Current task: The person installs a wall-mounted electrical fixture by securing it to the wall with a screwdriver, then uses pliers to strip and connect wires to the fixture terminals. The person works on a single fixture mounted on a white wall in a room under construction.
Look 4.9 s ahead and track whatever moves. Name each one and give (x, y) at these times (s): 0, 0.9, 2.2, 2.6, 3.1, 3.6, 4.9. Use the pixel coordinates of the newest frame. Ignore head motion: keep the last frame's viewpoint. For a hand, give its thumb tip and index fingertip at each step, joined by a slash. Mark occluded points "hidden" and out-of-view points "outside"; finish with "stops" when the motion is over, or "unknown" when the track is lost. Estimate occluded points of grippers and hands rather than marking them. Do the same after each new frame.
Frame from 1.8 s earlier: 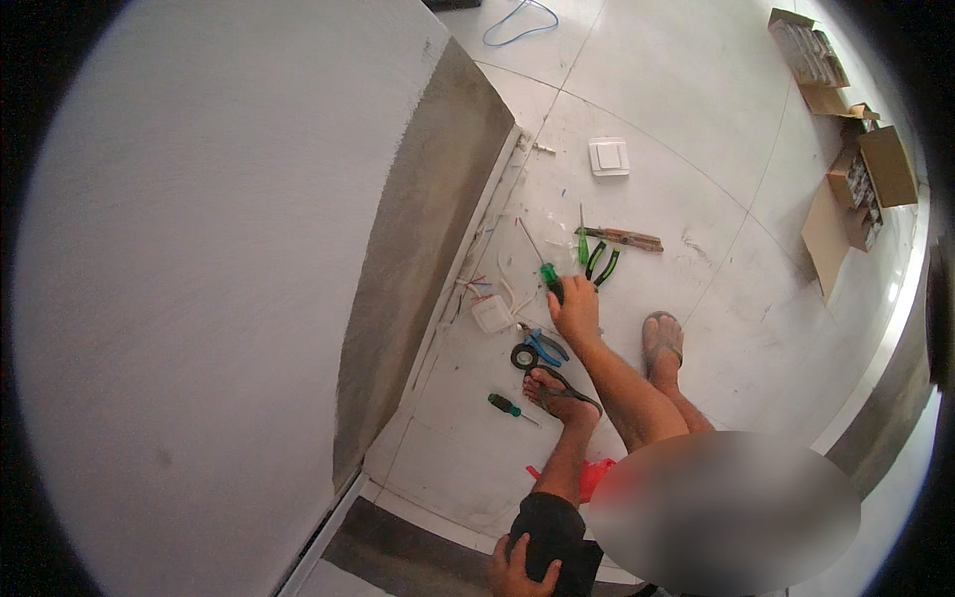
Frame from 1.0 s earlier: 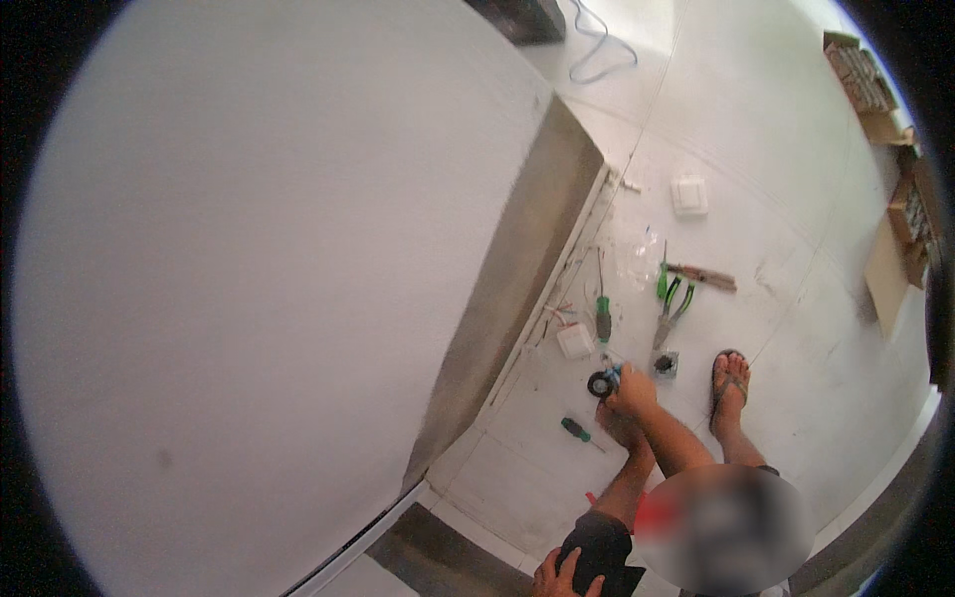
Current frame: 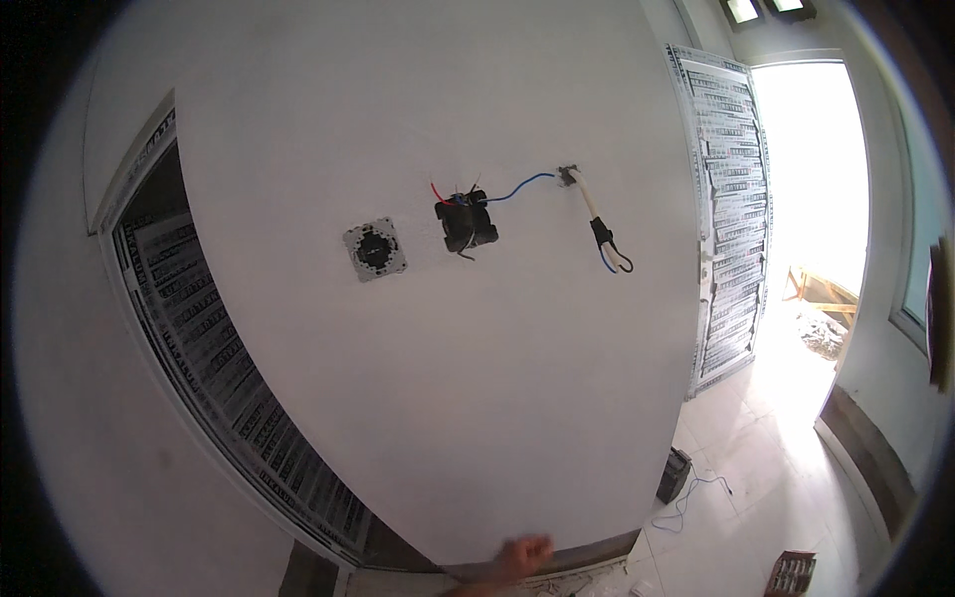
blue electrical wire: (518, 188) (518, 188) (509, 210) (422, 213) (449, 214) stops
left hand: (547, 553)/(545, 541) (441, 224)/(431, 212) (483, 221)/(469, 209) (448, 219)/(441, 219) (457, 235)/(448, 223) (431, 254)/(424, 246) (456, 229)/(449, 216)

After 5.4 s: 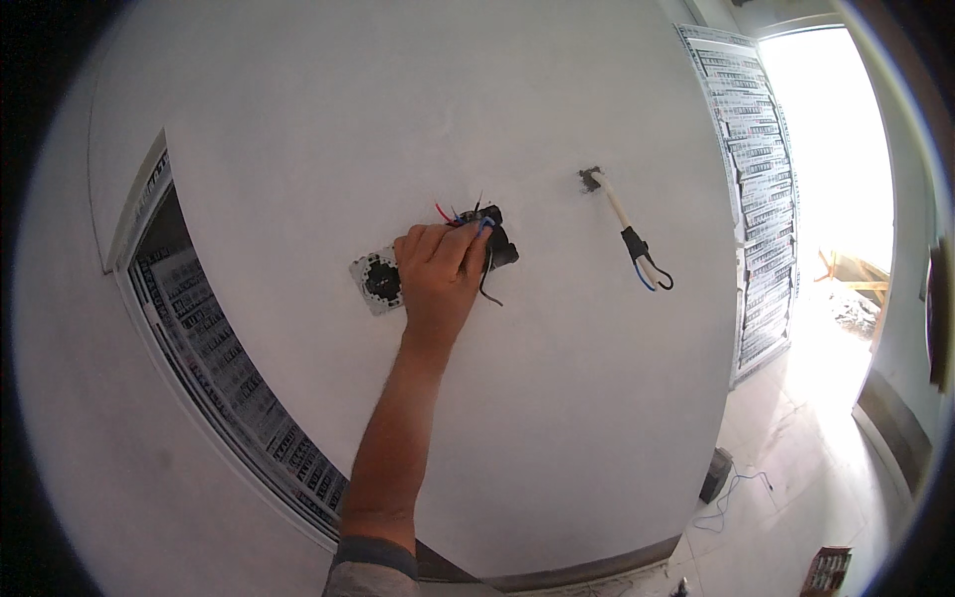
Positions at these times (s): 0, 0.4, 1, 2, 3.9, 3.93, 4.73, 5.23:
blue-handled cutting pliers: hidden (650, 419) (538, 160) (526, 138) (543, 170) (541, 166) (569, 263) (554, 245)
blue electrical wire: (480, 221) (487, 215) (498, 194) (489, 184) (506, 217) (506, 215) (515, 187) (520, 186)
left hand: (476, 238)/(464, 234) (478, 236)/(467, 233) (481, 232)/(469, 235) (475, 228)/(448, 230) (489, 230)/(488, 221) (490, 229)/(490, 221) (497, 219)/(497, 216) (496, 218)/(499, 217)
right hand: outside (614, 431)/(625, 417) (484, 208)/(506, 181) (483, 191)/(497, 167) (505, 217)/(530, 189) (504, 217)/(530, 187) (574, 305)/(580, 288) (573, 282)/(574, 256)

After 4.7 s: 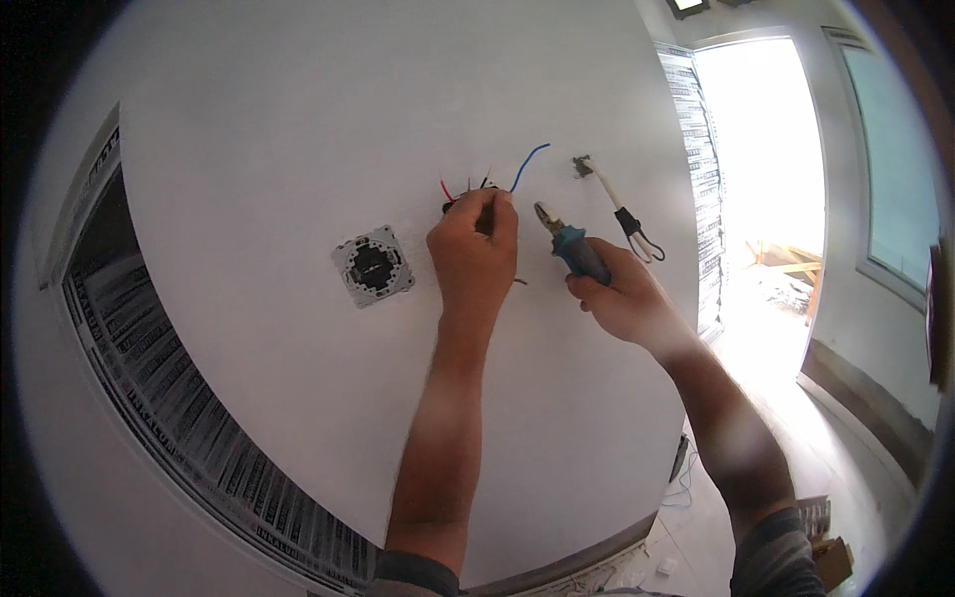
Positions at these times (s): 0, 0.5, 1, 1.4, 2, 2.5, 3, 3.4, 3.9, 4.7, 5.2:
blue-handled cutting pliers: (570, 243) (560, 225) (557, 225) (552, 226) (547, 217) (559, 233) (544, 211) (551, 214) (558, 218) (562, 233) (558, 230)
blue electrical wire: (522, 167) (528, 166) (529, 170) (533, 174) (521, 163) (547, 191) (520, 159) (540, 170) (539, 173) (545, 189) (539, 180)
left hand: (507, 197)/(501, 196) (507, 196)/(505, 196) (508, 198)/(505, 195) (510, 204)/(505, 198) (503, 202)/(502, 195) (512, 219)/(510, 209) (508, 198)/(503, 202) (541, 235)/(514, 221) (552, 235)/(509, 225) (516, 219)/(514, 211) (543, 248)/(515, 224)
right hand: (580, 283)/(577, 269) (582, 259)/(576, 237) (577, 258)/(570, 233) (570, 256)/(568, 238) (568, 239)/(566, 214) (576, 264)/(582, 266) (557, 233)/(566, 219) (557, 241)/(567, 238) (566, 242)/(576, 250) (583, 257)/(589, 259) (566, 252)/(579, 259)

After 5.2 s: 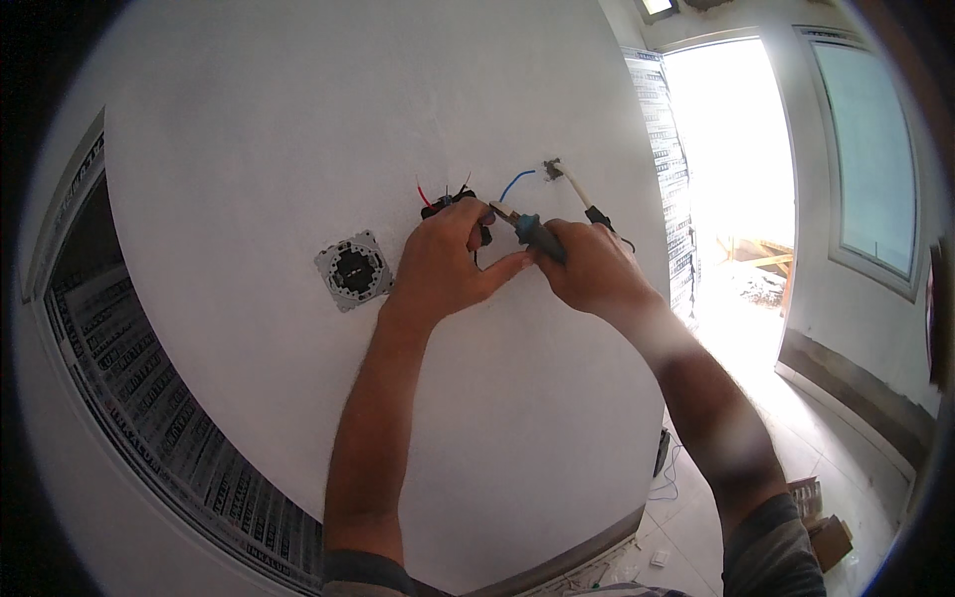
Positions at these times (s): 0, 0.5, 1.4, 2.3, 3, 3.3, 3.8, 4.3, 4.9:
blue electrical wire: (510, 184) (507, 179) (509, 182) (510, 184) (508, 190) (509, 188) (510, 190) (495, 205) (491, 210)
left hand: (516, 248)/(489, 226) (523, 237)/(482, 229) (529, 236)/(483, 228) (532, 245)/(479, 234) (530, 242)/(480, 233) (530, 243)/(480, 234) (531, 243)/(481, 234) (536, 248)/(479, 235) (528, 250)/(482, 234)
right hand: (538, 251)/(551, 257) (535, 240)/(549, 249) (541, 239)/(544, 237) (546, 244)/(541, 233) (547, 244)/(541, 230) (546, 243)/(539, 235) (535, 249)/(551, 253) (536, 250)/(548, 274) (541, 250)/(543, 249)

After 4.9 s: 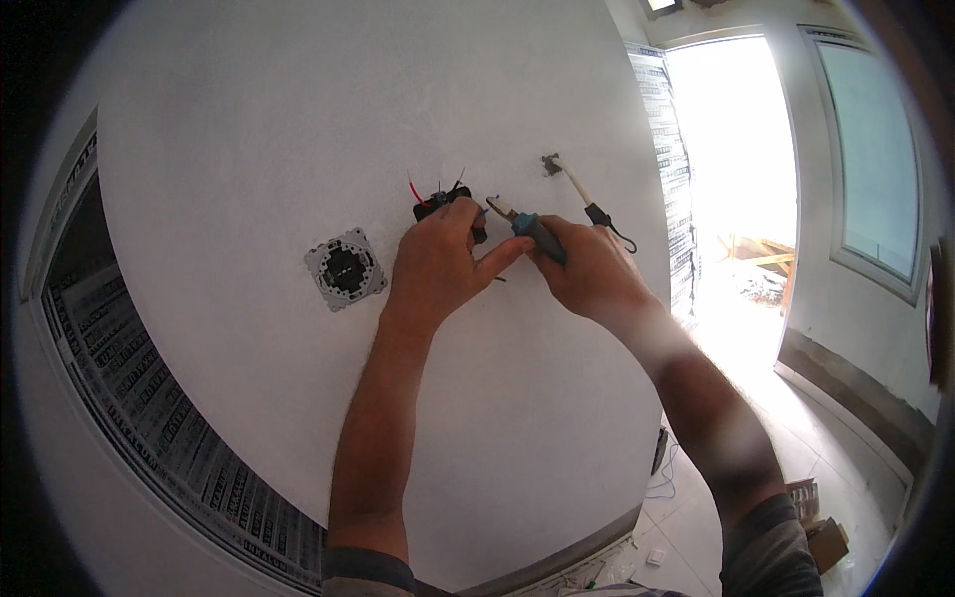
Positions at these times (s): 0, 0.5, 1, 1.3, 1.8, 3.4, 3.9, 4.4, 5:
blue-handled cutting pliers: (527, 225) (526, 226) (528, 223) (530, 220) (544, 242) (691, 493) outside outside outside
left hand: (525, 248)/(477, 232) (530, 251)/(476, 233) (524, 243)/(477, 231) (527, 241)/(477, 233) (512, 242)/(475, 225) (374, 208)/(346, 186) unknown
right hand: (538, 249)/(540, 247) (540, 249)/(538, 243) (534, 247)/(545, 248) (535, 243)/(546, 250) (545, 262)/(552, 263) (684, 503)/(682, 502) outside outside outside

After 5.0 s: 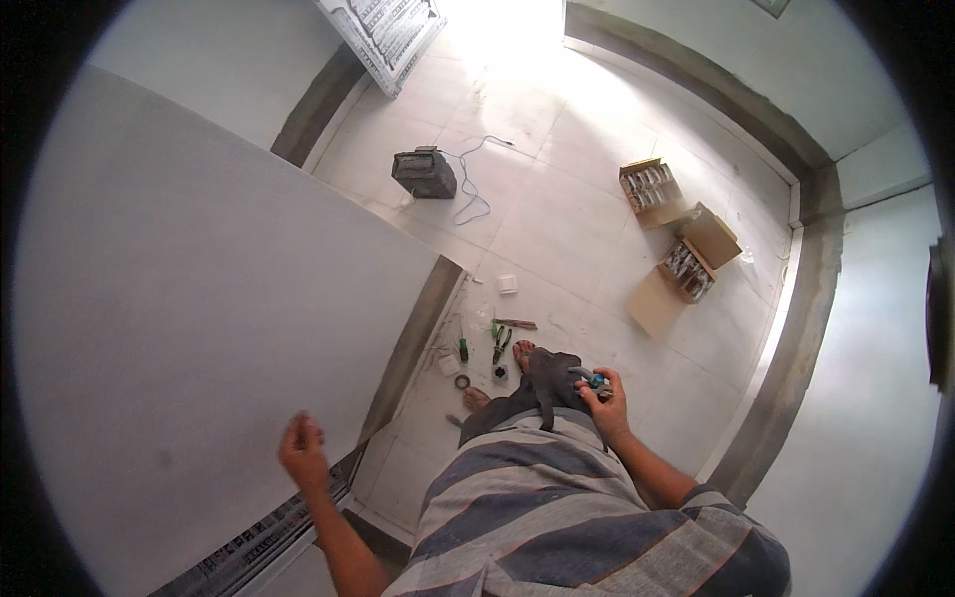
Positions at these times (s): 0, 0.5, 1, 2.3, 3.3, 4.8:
blue-handled cutting pliers: (595, 382) (590, 393) (603, 425) hidden hidden hidden
green and black combination pliers: (500, 345) (500, 345) (500, 345) (495, 351) (383, 268) hidden
left hand: (308, 422)/(306, 413) (434, 472)/(431, 466) (457, 463)/(456, 460) (473, 453)/(452, 440) unknown
right hand: (582, 389)/(593, 371) (585, 400)/(589, 383) (599, 415)/(604, 405) (499, 358)/(500, 348) (375, 329)/(360, 298) unknown

